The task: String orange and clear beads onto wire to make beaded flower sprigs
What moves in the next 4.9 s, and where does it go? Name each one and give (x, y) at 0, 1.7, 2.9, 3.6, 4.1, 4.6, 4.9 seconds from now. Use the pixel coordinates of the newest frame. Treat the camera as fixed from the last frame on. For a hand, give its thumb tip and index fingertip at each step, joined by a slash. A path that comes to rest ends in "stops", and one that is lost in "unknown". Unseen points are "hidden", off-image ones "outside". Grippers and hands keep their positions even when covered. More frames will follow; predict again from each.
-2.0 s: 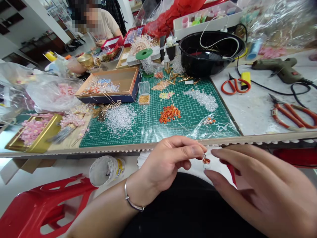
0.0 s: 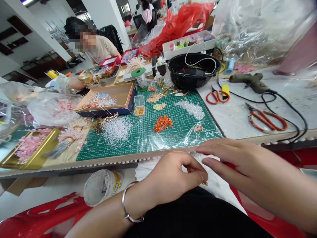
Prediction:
beaded wire sprig: (202, 180) (217, 164) hidden hidden hidden hidden hidden
left hand: (210, 178)/(209, 183) (193, 108)/(193, 114) (203, 150)/(206, 147) (188, 109)/(189, 113) (190, 107)/(191, 112) (182, 112)/(184, 115) (187, 113)/(189, 118)
right hand: (210, 156)/(205, 151) (214, 139)/(215, 152) (205, 148)/(214, 162) (208, 145)/(212, 154) (205, 148)/(211, 158) stops

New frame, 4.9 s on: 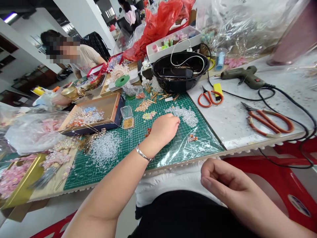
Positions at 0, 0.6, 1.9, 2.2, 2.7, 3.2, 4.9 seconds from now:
orange bead: hidden hidden hidden (176, 175) (187, 195) (189, 204) hidden
left hand: (178, 124)/(180, 128) (192, 186)/(186, 181) (154, 144)/(156, 144) (176, 176)/(177, 173) (191, 202)/(190, 193) (186, 207)/(194, 201) (143, 127)/(144, 131)
right hand: (197, 175)/(208, 189) (196, 190)/(209, 207) (185, 183)/(192, 196) (194, 187)/(200, 203) (204, 204)/(210, 225) (189, 201)/(193, 210) (185, 183)/(197, 201)

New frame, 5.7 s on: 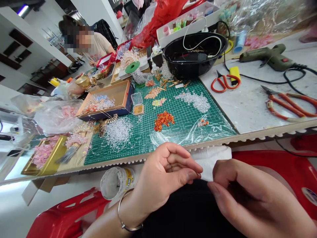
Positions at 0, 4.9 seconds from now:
left hand: (201, 173)/(187, 159) (207, 189)/(207, 180)

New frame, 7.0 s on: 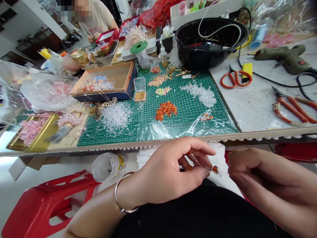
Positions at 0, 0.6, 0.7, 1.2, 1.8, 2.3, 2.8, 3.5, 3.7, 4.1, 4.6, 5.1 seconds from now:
beaded wire sprig: (204, 165) (205, 165) (205, 165) (208, 167) (211, 168) (214, 174) (213, 173) (209, 173) (208, 172) (206, 169) (199, 149) (198, 148)
left hand: (213, 173)/(217, 156) (216, 173)/(218, 157) (218, 174)/(218, 157) (221, 174)/(226, 160) (218, 170)/(212, 154) (220, 183)/(217, 168) (218, 180)/(212, 168) (227, 182)/(211, 164) (225, 179)/(208, 159) (221, 175)/(206, 154) (209, 145)/(194, 135) (209, 144)/(193, 134)
right hand: (232, 176)/(240, 187) (233, 175)/(241, 186) (234, 176)/(241, 186) (229, 179)/(231, 183) (219, 166)/(227, 179) (227, 170)/(233, 179) (223, 169)/(225, 173) (217, 165)/(222, 175) (220, 159)/(213, 159) (217, 159)/(213, 162) (209, 169)/(212, 165) (205, 155)/(205, 158)

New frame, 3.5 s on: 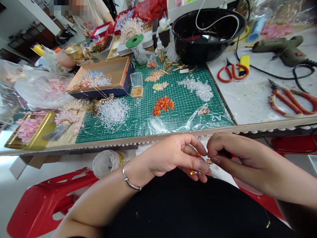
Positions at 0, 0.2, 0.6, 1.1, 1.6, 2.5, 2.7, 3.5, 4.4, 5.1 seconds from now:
beaded wire sprig: (203, 164) (202, 162) (200, 160) (194, 141) (192, 140) (197, 144) (197, 143) (191, 132) (186, 129) (180, 125)
left hand: (218, 170)/(204, 155) (217, 167)/(202, 150) (213, 164)/(201, 146) (202, 137)/(189, 128) (202, 136)/(188, 127) (206, 145)/(192, 136) (208, 144)/(192, 135) (201, 128)/(185, 122) (194, 125)/(180, 120) (188, 119)/(174, 113)
right hand: (211, 156)/(215, 165) (213, 150)/(207, 150) (211, 150)/(207, 153) (202, 160)/(206, 156) (199, 147)/(199, 149) (205, 126)/(205, 135) (205, 130)/(202, 138) (211, 163)/(199, 163) (197, 142)/(193, 141) (203, 158)/(194, 157)

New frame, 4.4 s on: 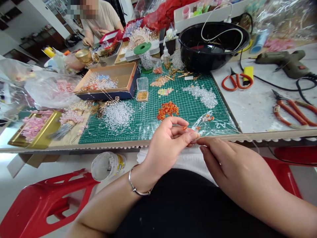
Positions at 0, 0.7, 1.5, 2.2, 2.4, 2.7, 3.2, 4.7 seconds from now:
beaded wire sprig: (193, 136) (188, 131) (203, 145) (211, 150) (215, 151) (224, 153) (222, 176) (209, 135)
left hand: (202, 132)/(188, 126) (196, 126)/(182, 119) (214, 153)/(204, 141) (218, 168)/(215, 155) (214, 161)/(214, 163) (225, 162)/(220, 163) (222, 172)/(214, 175) (207, 130)/(204, 143)
right hand: (204, 149)/(199, 147) (209, 165)/(200, 164) (206, 164)/(209, 161) (217, 155)/(214, 154) (219, 155)/(216, 154) (224, 157)/(220, 159) (220, 163)/(228, 173) (217, 149)/(201, 140)

